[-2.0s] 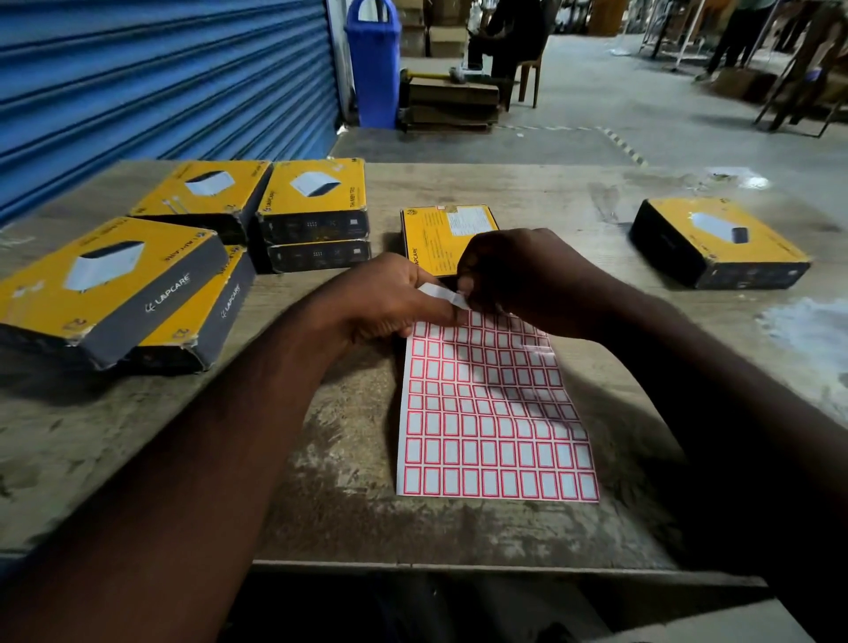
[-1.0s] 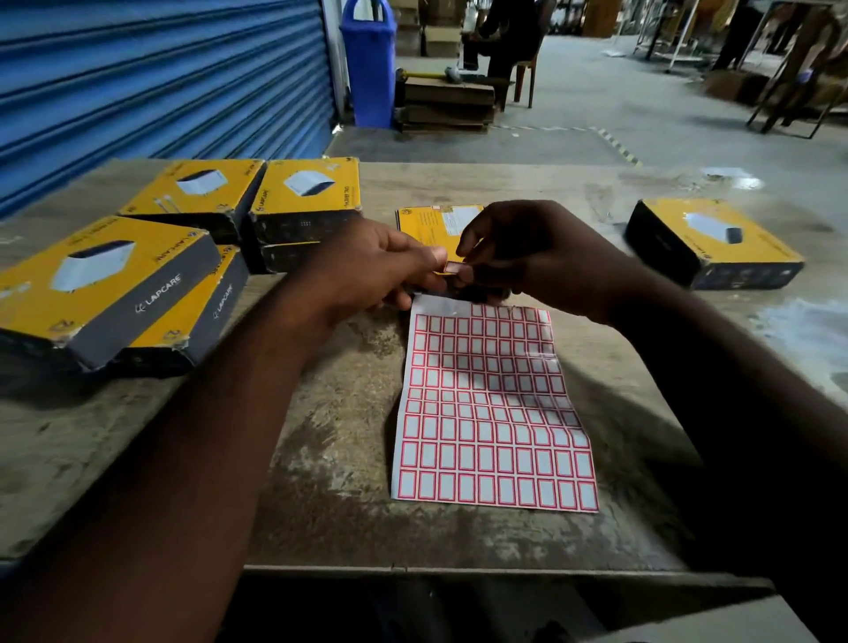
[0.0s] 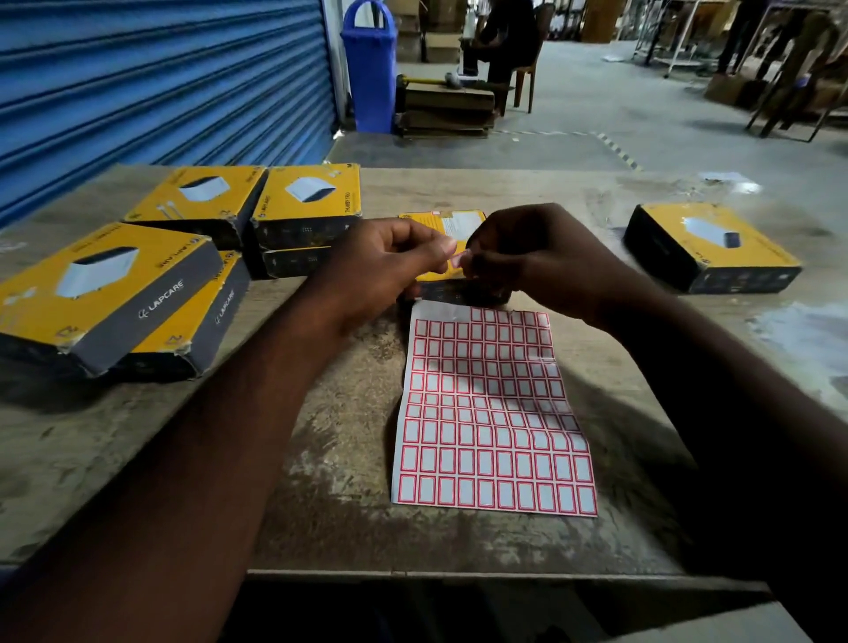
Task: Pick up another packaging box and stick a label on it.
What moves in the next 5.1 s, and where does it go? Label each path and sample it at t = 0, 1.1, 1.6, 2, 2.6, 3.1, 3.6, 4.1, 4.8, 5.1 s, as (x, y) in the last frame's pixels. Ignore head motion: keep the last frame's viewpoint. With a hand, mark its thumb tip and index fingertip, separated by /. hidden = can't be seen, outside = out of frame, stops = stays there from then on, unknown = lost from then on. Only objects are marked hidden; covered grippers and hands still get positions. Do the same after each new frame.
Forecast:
small red-bordered label: (457, 257) (460, 279) (461, 276) (461, 278) (461, 278) hidden hidden hidden hidden hidden
left hand: (446, 239)/(448, 249) (430, 272)/(415, 249) (432, 280)/(419, 245) (433, 280)/(420, 244) (434, 283)/(420, 248) (435, 283)/(420, 248) (432, 282)/(417, 247) (434, 287)/(415, 239) (427, 242)/(422, 234) (431, 240)/(421, 233)
right hand: (461, 261)/(469, 269) (464, 271)/(459, 270) (457, 284)/(468, 279) (458, 282)/(462, 277) (458, 284)/(469, 279) (461, 273)/(465, 279) (458, 272)/(464, 239) (460, 241)/(479, 243) (458, 256)/(468, 234) (463, 257)/(463, 233)

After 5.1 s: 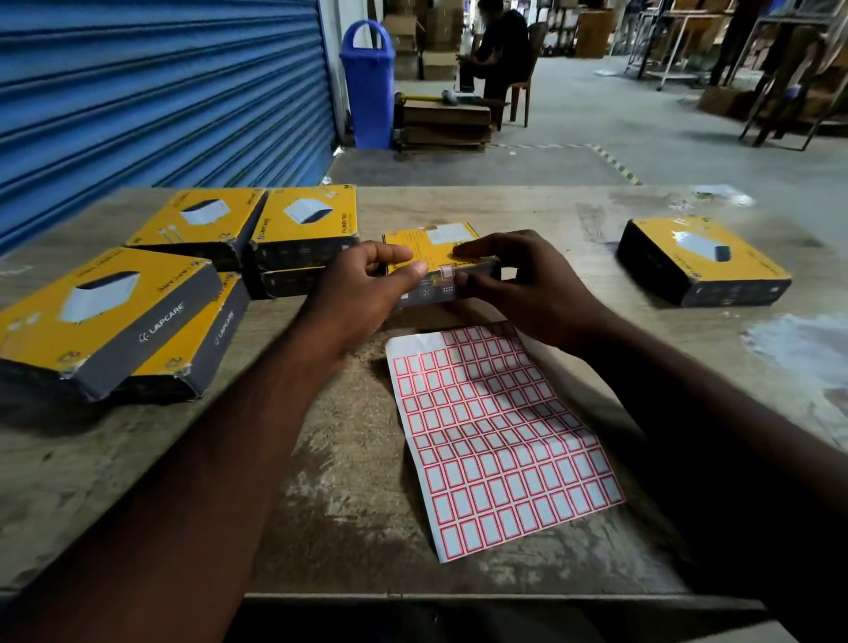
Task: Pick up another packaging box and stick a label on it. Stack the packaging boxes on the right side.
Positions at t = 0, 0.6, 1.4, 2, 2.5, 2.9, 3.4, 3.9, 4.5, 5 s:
yellow and grey packaging box: (441, 259) (443, 259) (442, 232) (451, 238) (457, 248) (442, 251) (452, 242) (467, 198) (462, 230) (533, 258)
left hand: (425, 259)/(415, 252) (427, 272)/(420, 240) (421, 262)/(396, 223) (441, 272)/(401, 220) (433, 259)/(415, 228) (442, 258)/(415, 238) (429, 260)/(426, 226) (421, 245)/(395, 181) (423, 229)/(408, 222) (516, 245)/(507, 274)
right hand: (457, 275)/(457, 251) (446, 275)/(464, 255) (444, 270)/(484, 236) (477, 272)/(484, 249) (448, 261)/(483, 233) (456, 270)/(475, 227) (473, 276)/(483, 217) (496, 213)/(515, 185) (505, 217)/(511, 214) (582, 239)/(580, 254)

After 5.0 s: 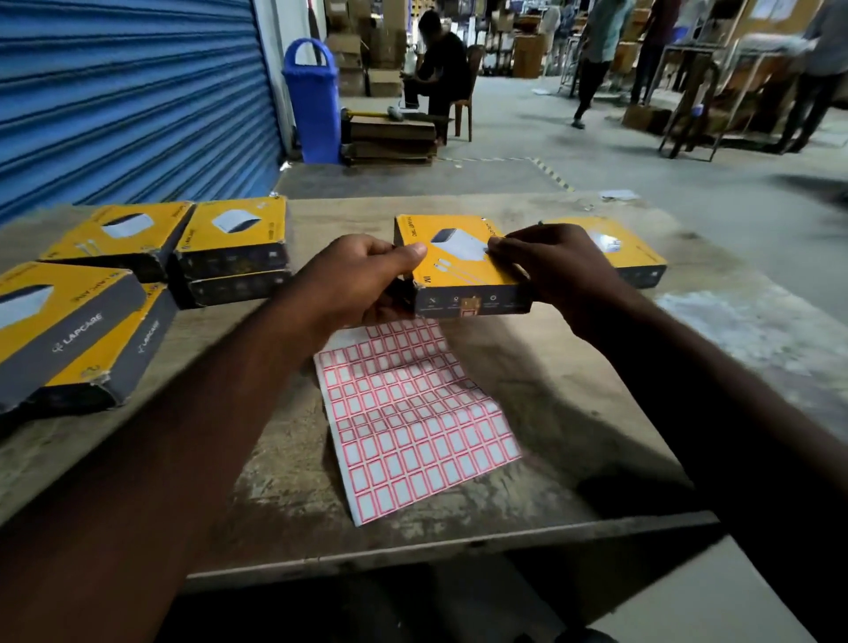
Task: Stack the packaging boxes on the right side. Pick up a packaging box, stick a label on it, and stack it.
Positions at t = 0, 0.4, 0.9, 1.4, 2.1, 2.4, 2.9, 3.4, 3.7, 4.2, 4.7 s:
yellow and grey packaging box: (462, 261) (574, 230) (599, 228) (602, 230) (597, 230) (607, 229) stops
yellow and grey packaging box: (233, 235) (233, 235) (233, 235) (233, 235) (233, 235) (233, 235) (233, 235) (241, 237) (254, 228) (261, 207) (356, 212)
left hand: (425, 246)/(421, 273) (559, 230)/(548, 243) (589, 219)/(568, 227) (592, 220)/(576, 234) (586, 228)/(572, 243) (475, 227)/(465, 215) (231, 285)/(210, 257) (239, 282)/(185, 244) (242, 282)/(183, 228) (232, 249)/(177, 190) (323, 228)/(282, 151)
right hand: (485, 239)/(487, 253) (605, 212)/(610, 221) (634, 222)/(649, 229) (640, 228)/(663, 232) (643, 220)/(650, 222) (502, 205)/(502, 189) (270, 269)/(294, 231) (249, 295)/(273, 238) (275, 278)/(286, 216) (290, 218)/(298, 170) (385, 186)/(392, 157)

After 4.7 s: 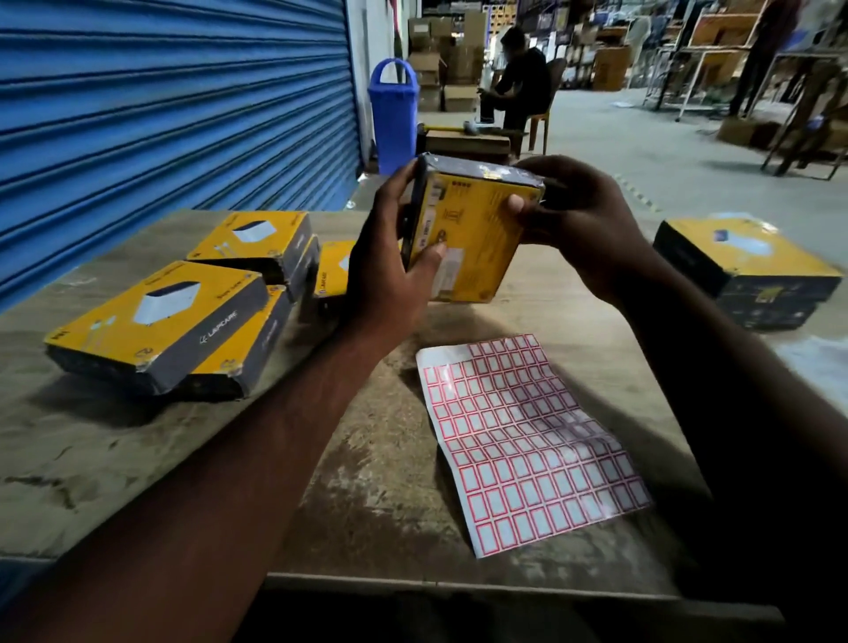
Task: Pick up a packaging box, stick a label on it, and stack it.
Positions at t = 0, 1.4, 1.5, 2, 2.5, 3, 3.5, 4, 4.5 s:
sheet of red-bordered labels: (522, 437) (522, 437) (522, 437) (522, 437) (551, 492) (511, 469) (504, 461) (517, 454) (517, 457)
yellow and grey packaging box: (470, 228) (487, 299) stops
left hand: (441, 243)/(413, 168) (468, 285)/(454, 290) (466, 292)/(445, 291) (467, 335)/(459, 355) (482, 369)/(479, 369) (468, 365)/(471, 370) (463, 352)/(456, 376) (460, 350)/(457, 374) (458, 352)/(465, 370)
right hand: (509, 204)/(514, 175) (499, 309)/(498, 307) (488, 326)/(487, 326) (496, 349)/(475, 345) (493, 375)/(478, 364) (483, 375)/(477, 347) (481, 363)/(475, 345) (469, 359)/(475, 345) (477, 367)/(469, 346)

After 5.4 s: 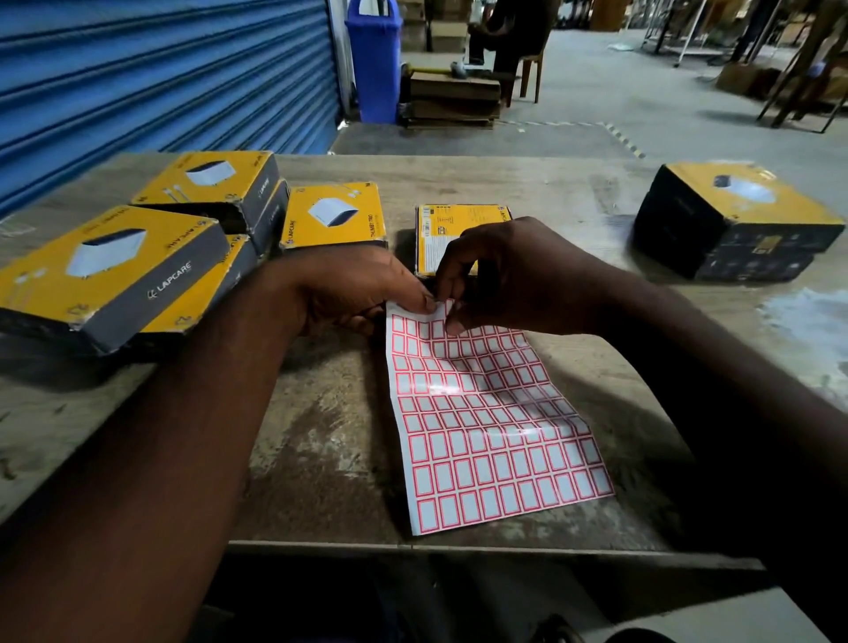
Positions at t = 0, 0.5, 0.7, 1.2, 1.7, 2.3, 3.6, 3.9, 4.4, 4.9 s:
small red-bordered label: hidden hidden (451, 311) (446, 309) (441, 287) (482, 259) (475, 271) (472, 270) (467, 272) (465, 271)
left hand: (433, 303)/(440, 325) (429, 306)/(433, 330) (432, 307)/(435, 328) (434, 324)/(442, 328) (444, 322)/(446, 327) (440, 261)/(439, 246) (447, 269)/(450, 252) stops
right hand: (451, 331)/(439, 299) (453, 325)/(452, 302) (463, 307)/(451, 301) (463, 306)/(450, 300) (451, 288)/(457, 278) (486, 256)/(477, 243) (476, 291)/(476, 269) (471, 281)/(474, 266) (475, 277)/(472, 272) (474, 269)/(461, 251)

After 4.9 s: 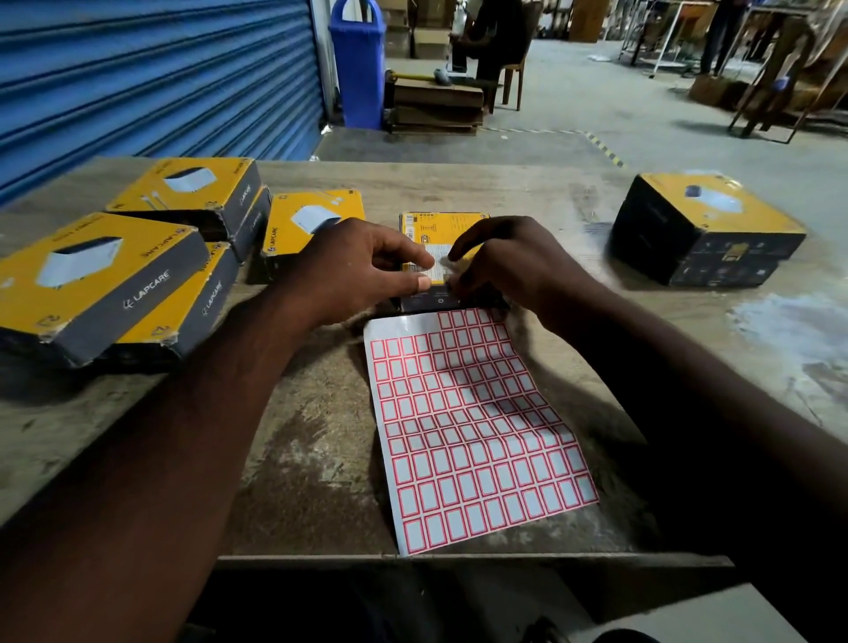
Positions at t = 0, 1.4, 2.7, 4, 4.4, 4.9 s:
small red-bordered label: (449, 280) hidden hidden (455, 281) (456, 282) (479, 272)
left hand: (428, 278)/(432, 257) (467, 290)/(450, 263) (454, 299)/(456, 253) (416, 272)/(424, 230) (440, 271)/(434, 230) (406, 240)/(376, 217)
right hand: (459, 277)/(446, 259) (477, 250)/(484, 255) (456, 284)/(475, 262) (463, 265)/(492, 250) (470, 294)/(489, 250) (477, 271)/(488, 220)

